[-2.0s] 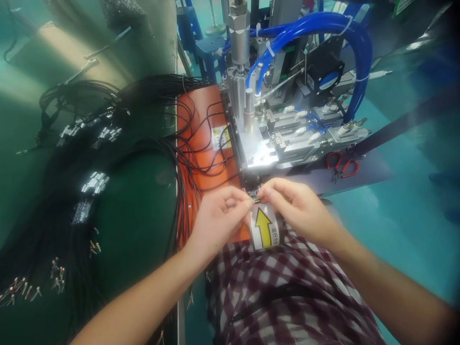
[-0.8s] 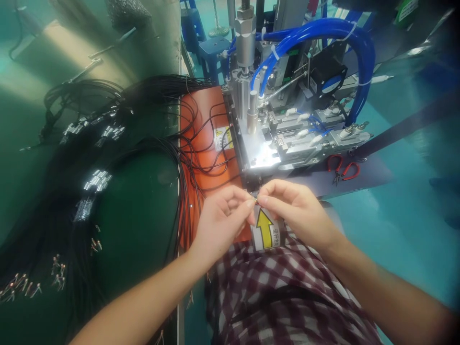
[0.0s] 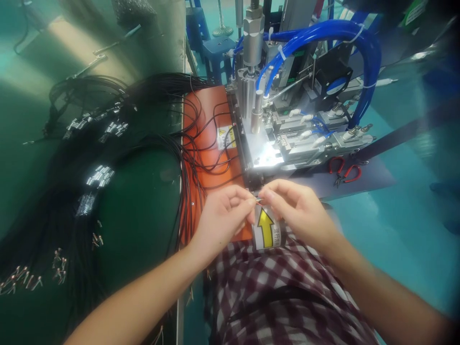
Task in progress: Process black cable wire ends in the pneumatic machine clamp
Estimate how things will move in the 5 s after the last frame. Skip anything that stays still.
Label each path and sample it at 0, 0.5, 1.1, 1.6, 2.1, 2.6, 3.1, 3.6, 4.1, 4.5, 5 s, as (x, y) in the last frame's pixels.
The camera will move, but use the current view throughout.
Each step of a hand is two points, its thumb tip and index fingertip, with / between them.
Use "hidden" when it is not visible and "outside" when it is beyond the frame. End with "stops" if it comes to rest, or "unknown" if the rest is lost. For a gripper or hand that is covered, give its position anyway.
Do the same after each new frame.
right hand: (262, 193)/(263, 205) (262, 199)/(265, 208) (261, 199)/(261, 204) (259, 200)/(264, 207) (259, 199)/(266, 207) (261, 199)/(263, 205) (258, 201)/(263, 205) (258, 202)/(264, 207) (258, 204)/(264, 207) (259, 200)/(266, 208) (261, 200)/(262, 206)

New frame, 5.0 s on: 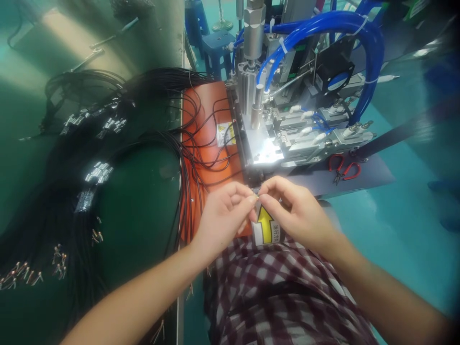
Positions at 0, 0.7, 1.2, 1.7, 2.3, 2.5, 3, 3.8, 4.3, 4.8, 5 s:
black cable with exposed colored wire ends: (257, 196) (259, 197) (259, 197) (274, 185) (267, 183) stops
left hand: (261, 196)/(254, 203) (262, 197)/(255, 204) (264, 200)/(259, 208) (262, 194)/(269, 192) (250, 191)/(261, 185) stops
right hand: (261, 196)/(262, 202) (267, 188)/(266, 202) (263, 195)/(269, 208) (284, 181)/(290, 191) (274, 179)/(278, 188) (274, 179)/(278, 189) (274, 180)/(278, 189) stops

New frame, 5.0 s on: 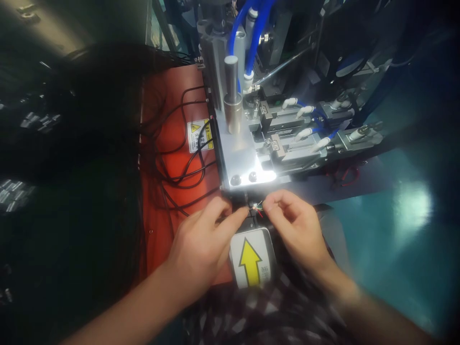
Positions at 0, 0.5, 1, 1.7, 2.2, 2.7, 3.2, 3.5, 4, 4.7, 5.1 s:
right hand: (265, 205)/(265, 212) (266, 205)/(265, 213) (266, 207)/(267, 215) (264, 204)/(264, 212) (262, 202)/(262, 207) (260, 201)/(263, 209) (257, 199)/(268, 214) (267, 203)/(267, 216) (265, 212)/(266, 214) (265, 209)/(264, 217) (262, 209)/(264, 216)

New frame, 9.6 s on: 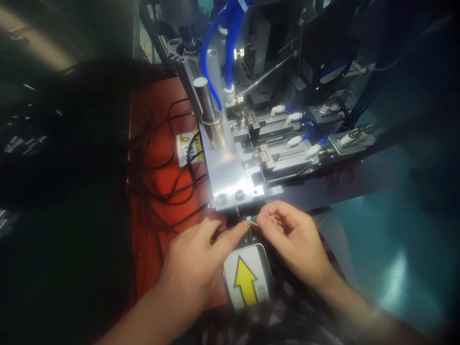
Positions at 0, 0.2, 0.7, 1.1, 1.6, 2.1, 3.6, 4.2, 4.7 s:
right hand: (258, 220)/(261, 227) (257, 220)/(261, 226) (260, 220)/(261, 229) (258, 218)/(262, 231) (258, 222)/(261, 231) (261, 219)/(260, 228) (265, 227)/(263, 227) (262, 229)/(261, 234) (258, 222)/(260, 228)

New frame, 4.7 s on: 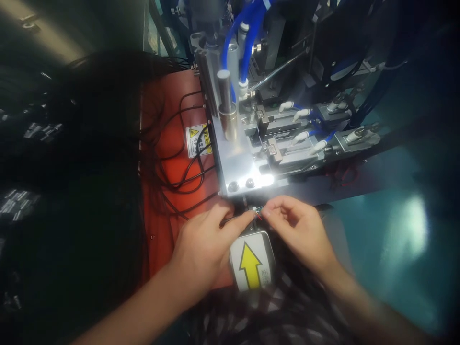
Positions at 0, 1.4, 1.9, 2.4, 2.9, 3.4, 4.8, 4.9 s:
left hand: (235, 227)/(251, 211) (230, 228)/(252, 212) (233, 232)/(251, 213) (236, 232)/(251, 213) (235, 235)/(252, 212) (233, 231)/(252, 212) (238, 237)/(252, 212) (238, 236)/(252, 212)

